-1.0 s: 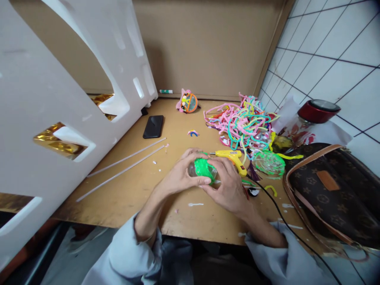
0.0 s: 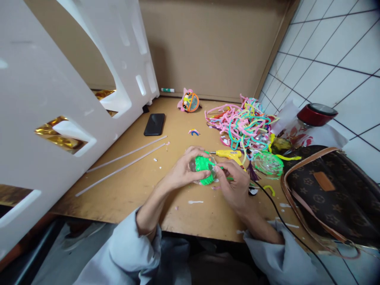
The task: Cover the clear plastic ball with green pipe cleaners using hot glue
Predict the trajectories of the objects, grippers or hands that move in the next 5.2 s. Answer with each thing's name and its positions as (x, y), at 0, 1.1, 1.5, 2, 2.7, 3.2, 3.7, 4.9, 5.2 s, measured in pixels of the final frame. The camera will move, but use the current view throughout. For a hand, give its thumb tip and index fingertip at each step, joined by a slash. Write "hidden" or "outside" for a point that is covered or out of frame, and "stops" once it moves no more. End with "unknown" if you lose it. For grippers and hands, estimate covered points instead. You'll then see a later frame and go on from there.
yellow hot glue gun: (232, 155) (232, 155) (232, 155) (232, 155) (231, 154) (238, 147) (234, 149) stops
left hand: (210, 174)/(210, 159) (210, 175)/(209, 160) (209, 175)/(209, 159) (209, 174)/(209, 159) (204, 164)/(201, 153) (208, 171)/(202, 152) stops
right hand: (217, 167)/(214, 170) (226, 169)/(221, 166) (221, 171)/(217, 172) (215, 174)/(217, 160) (231, 158)/(239, 157) (237, 155)/(244, 149) (234, 156)/(241, 151) (237, 157)/(241, 152) (237, 157)/(241, 152)

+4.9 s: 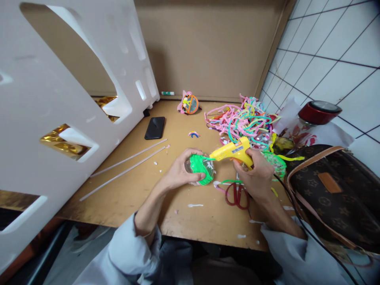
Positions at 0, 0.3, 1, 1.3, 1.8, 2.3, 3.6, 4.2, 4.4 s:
right hand: (236, 159)/(241, 153) (237, 159)/(241, 154) (237, 156)/(240, 155) (237, 162)/(236, 157) (219, 165)/(214, 159) (216, 167)/(208, 167) (212, 171)/(204, 173) stops

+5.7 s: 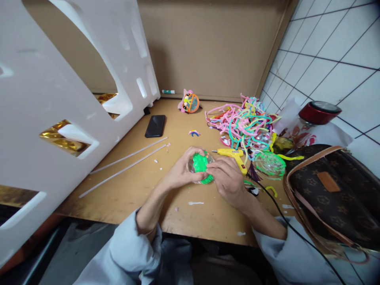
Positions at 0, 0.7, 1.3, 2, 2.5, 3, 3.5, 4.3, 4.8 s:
left hand: (207, 175)/(204, 158) (206, 176)/(203, 157) (208, 175)/(204, 158) (208, 174)/(205, 158) (208, 174)/(204, 158) (209, 173)/(208, 161) (208, 174)/(207, 165) stops
right hand: (212, 171)/(204, 174) (212, 175)/(203, 176) (213, 171)/(204, 166) (213, 170)/(203, 167) (213, 169)/(202, 167) (212, 170)/(202, 167) (212, 171)/(204, 172) stops

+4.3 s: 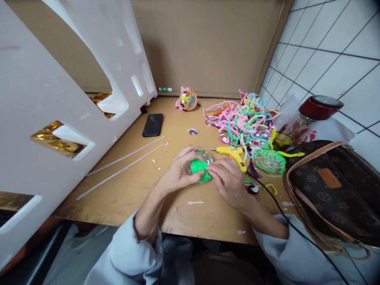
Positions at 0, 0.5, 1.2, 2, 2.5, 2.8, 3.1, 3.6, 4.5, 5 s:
left hand: (205, 173)/(205, 164) (205, 172)/(204, 164) (207, 166)/(204, 164) (202, 160)/(198, 158) (202, 158)/(198, 157) (201, 158)/(198, 156) (202, 159)/(199, 157) (203, 162)/(199, 158) stops
right hand: (212, 170)/(206, 171) (212, 169)/(204, 171) (211, 171)/(205, 173) (203, 177)/(209, 148) (202, 180)/(212, 150) (208, 173)/(209, 158) (216, 169)/(210, 166) (215, 169)/(208, 169) (216, 168)/(209, 164) (203, 176)/(199, 169)

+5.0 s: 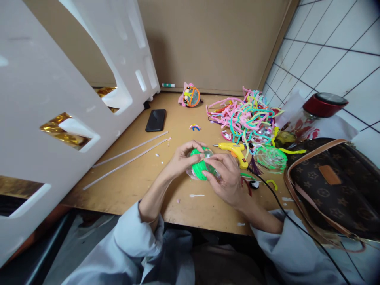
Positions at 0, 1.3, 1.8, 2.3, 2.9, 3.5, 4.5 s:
clear plastic ball with green pipe cleaners: (202, 164) (204, 162) (200, 157) (200, 156) (208, 148) (207, 150) (208, 153)
yellow hot glue gun: (235, 150) (235, 150) (232, 148) (238, 143) (252, 138) (247, 141) (242, 142)
left hand: (205, 157)/(202, 154) (210, 178)/(208, 155) (207, 164)/(198, 146) (206, 162)/(198, 145) (213, 152)/(207, 137) (212, 155)/(207, 140) (215, 158)/(209, 143)
right hand: (205, 170)/(202, 163) (214, 166)/(208, 158) (229, 152)/(240, 148) (240, 148)/(248, 135) (245, 143)/(252, 150) (244, 148)/(251, 150) (242, 149)/(247, 149)

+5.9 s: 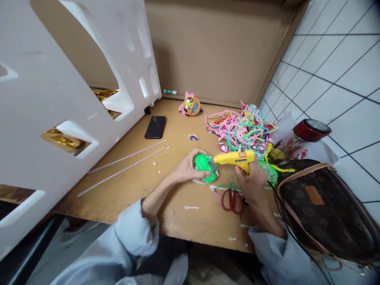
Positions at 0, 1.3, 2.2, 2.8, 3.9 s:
yellow hot glue gun: (236, 159) (237, 159) (237, 159) (236, 158) (226, 161)
right hand: (239, 166)/(241, 168) (240, 165)/(243, 170) (241, 166)/(243, 170) (240, 166)/(242, 170) (231, 164)/(227, 164)

